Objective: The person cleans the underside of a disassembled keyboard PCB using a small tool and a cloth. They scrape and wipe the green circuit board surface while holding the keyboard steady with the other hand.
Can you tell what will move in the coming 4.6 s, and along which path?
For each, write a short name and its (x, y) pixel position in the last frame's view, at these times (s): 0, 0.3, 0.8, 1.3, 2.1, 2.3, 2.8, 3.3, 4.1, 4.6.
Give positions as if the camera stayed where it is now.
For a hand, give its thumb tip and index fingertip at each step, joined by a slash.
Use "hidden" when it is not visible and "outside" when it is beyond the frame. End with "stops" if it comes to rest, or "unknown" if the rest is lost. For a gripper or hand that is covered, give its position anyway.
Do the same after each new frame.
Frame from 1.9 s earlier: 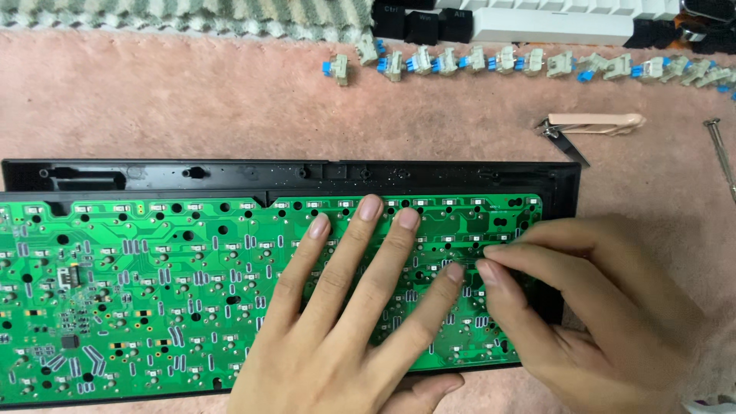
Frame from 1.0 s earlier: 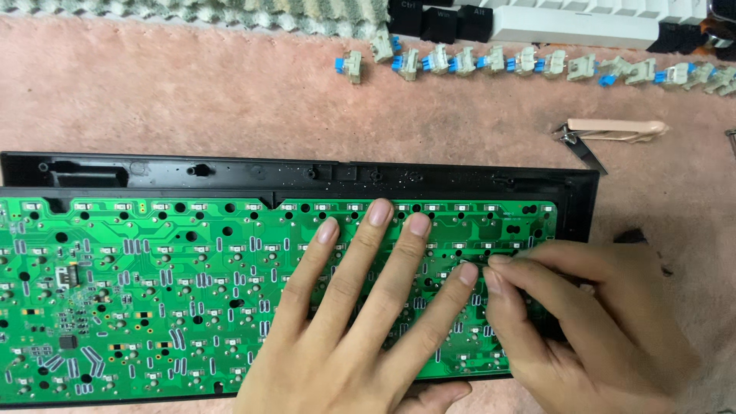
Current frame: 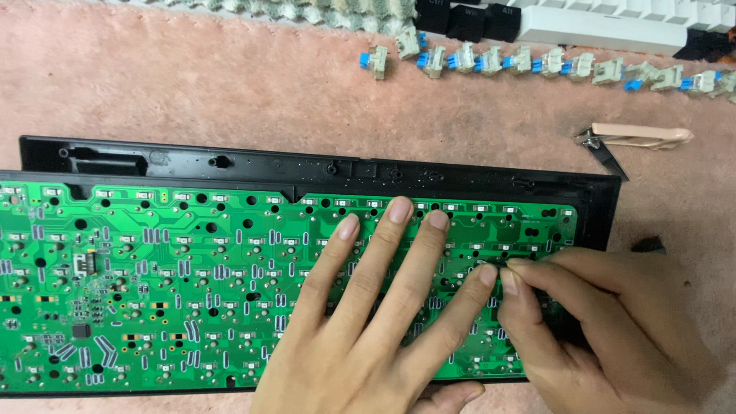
small black cloth: (650, 245) (650, 245) (650, 245) (650, 245) (650, 245) (650, 245) (650, 245) (668, 251) (703, 262) (510, 283)
thin metal screwdriver: (501, 265) (502, 262) (503, 263) (506, 263) (500, 265) (499, 265) (500, 264) hidden hidden (558, 354)
left hand: (494, 399)/(496, 263) (488, 402)/(491, 262) (472, 382)/(477, 266) (466, 390)/(474, 267) (510, 390)/(505, 263) (510, 389)/(506, 263) (512, 394)/(507, 262) outside/(492, 283) outside/(373, 383) outside/(366, 367)
right hand: (515, 262)/(518, 264) (511, 265)/(521, 264) (510, 273)/(519, 260) (514, 274)/(525, 267) (513, 282)/(520, 293) (515, 294)/(525, 302) (511, 283)/(523, 296) (613, 257)/(624, 221) (692, 278)/(722, 267) (546, 311)/(530, 289)

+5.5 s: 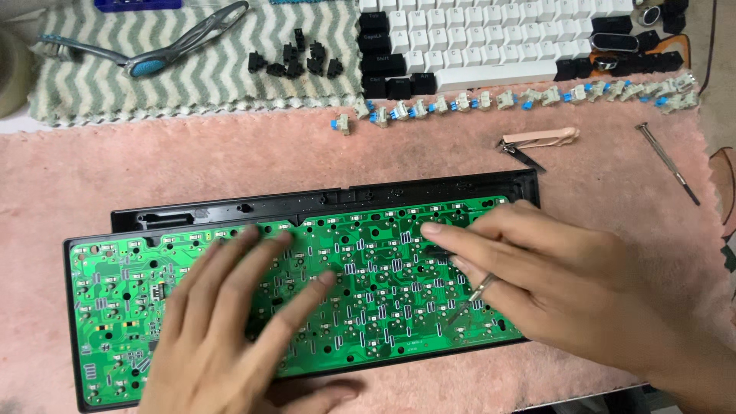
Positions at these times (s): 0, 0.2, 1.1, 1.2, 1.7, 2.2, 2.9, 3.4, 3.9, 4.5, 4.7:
green keyboard circuit board in black frame: (297, 299) (300, 298) (330, 326) (324, 326) (325, 325) (318, 329) (327, 349) (344, 359) (354, 366) (348, 364) (348, 364)
small black cloth: (442, 244) (441, 235) (482, 278) (498, 262) (573, 184) (608, 202) stops
thin metal screwdriver: (476, 293) (481, 283) (519, 288) (474, 292) (595, 205) (674, 225) (600, 257) (583, 289) (589, 306) (626, 259) (620, 261)
left hand: (363, 393)/(331, 273) (351, 387)/(327, 254) (368, 413)/(360, 278) (365, 413)/(359, 280) (354, 403)/(352, 283) (144, 354)/(84, 281) (62, 390)/(58, 319) outside/(66, 342) outside/(73, 341) (223, 413)/(168, 349) outside/(267, 364)
right hand: (483, 254)/(445, 230) (490, 246)/(479, 250) (528, 279)/(496, 280) (512, 274)/(481, 269) (571, 180)/(558, 172) (653, 228)/(646, 215) (588, 281)/(568, 316) (583, 332)/(554, 310) (588, 353)/(567, 294) (634, 282)/(631, 270) (632, 240)/(630, 221)

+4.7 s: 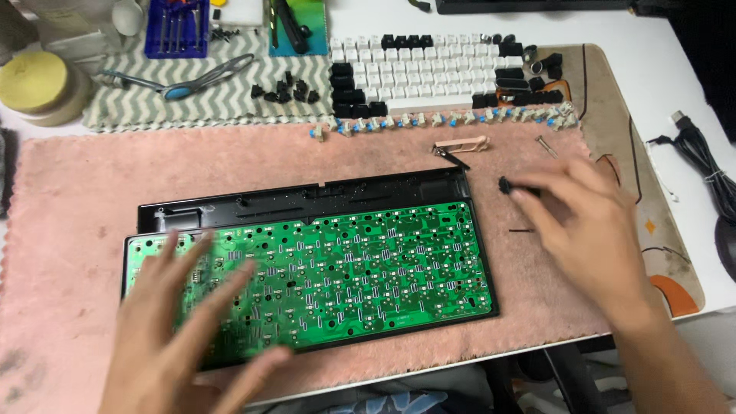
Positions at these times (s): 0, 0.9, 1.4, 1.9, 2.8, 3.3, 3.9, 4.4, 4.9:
green keyboard circuit board in black frame: (311, 287) (314, 279) (304, 274) (294, 272) (289, 278) (298, 280) (298, 287) (312, 287) (314, 293)
pink nail clipper: (461, 146) (493, 147) (516, 176) (492, 190) (437, 217) (434, 219) (460, 184) (500, 200) (528, 212)
left hand: (281, 355)/(249, 266) (301, 352)/(285, 238) (299, 351)/(274, 237) (358, 336)/(347, 277) (364, 338)/(357, 257) (369, 328)/(359, 262) (352, 324)/(363, 279) (337, 320)/(355, 269) (342, 316)/(363, 274)
right hand: (515, 195)/(511, 182) (484, 142)/(483, 133) (522, 150)/(496, 133) (472, 217)/(479, 153) (433, 234)/(406, 201) (424, 248)/(402, 203) (454, 210)/(437, 157) unknown

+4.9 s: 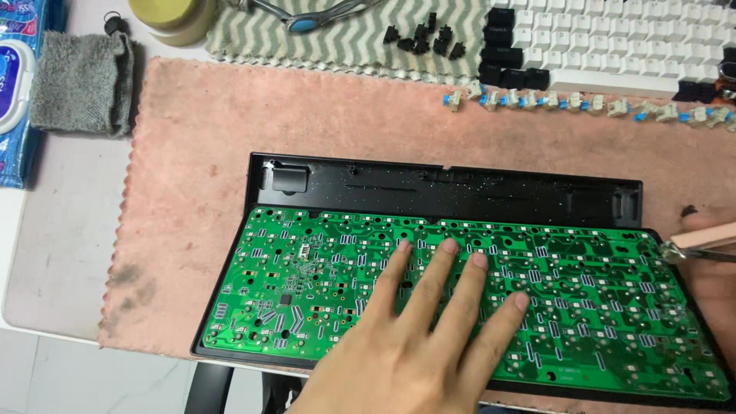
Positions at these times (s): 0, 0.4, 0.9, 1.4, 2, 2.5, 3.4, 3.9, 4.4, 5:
green keyboard circuit board in black frame: (449, 301) (444, 313) (437, 333) (423, 322) (430, 300) (429, 305) (436, 304) (434, 303) (429, 290) (430, 289)
pink nail clipper: (704, 241) (704, 276) (697, 282) (728, 271) (696, 250) (669, 242) (719, 248) (702, 246) (601, 242) (588, 249)
left hand: (488, 347)/(521, 298) (503, 385)/(532, 324) (521, 392)/(528, 338) (519, 373)/(532, 327) (505, 354)/(524, 310) (497, 373)/(505, 308) (500, 355)/(526, 310) (490, 350)/(523, 304) (497, 337)/(520, 298) (497, 345)/(516, 298)
right hand: (727, 234)/(685, 221) (676, 292)/(693, 250) (673, 298)/(682, 258) (726, 301)/outside (719, 272)/(735, 218) (681, 250)/(656, 229) outside (704, 272)/(728, 201) (613, 278)/(589, 206) (598, 291)/(563, 216)

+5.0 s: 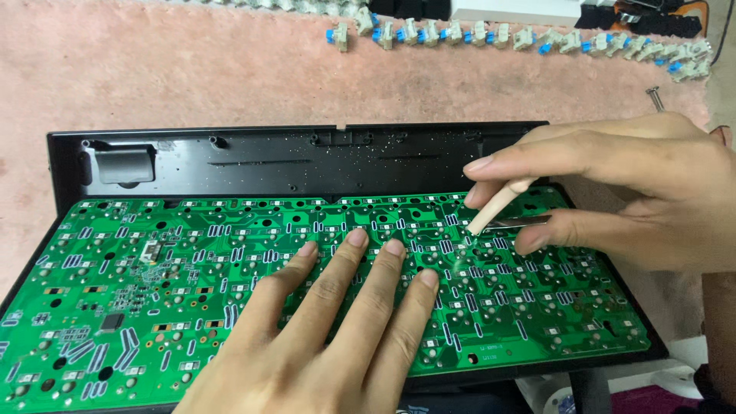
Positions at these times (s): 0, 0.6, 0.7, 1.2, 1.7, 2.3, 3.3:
green keyboard circuit board in black frame: (322, 290) (324, 294) (325, 295) (326, 289) (327, 287) (336, 292) (335, 300)
left hand: (406, 349)/(428, 278) (416, 358)/(425, 280) (417, 363)/(425, 281) (443, 406)/(425, 274) outside/(426, 271) outside/(432, 273) outside/(431, 287)
right hand: (514, 252)/(472, 171) (519, 247)/(474, 168) (517, 246)/(472, 170) (503, 233)/(475, 182) (491, 229)/(480, 193) (487, 217)/(486, 202) (515, 251)/(472, 188)

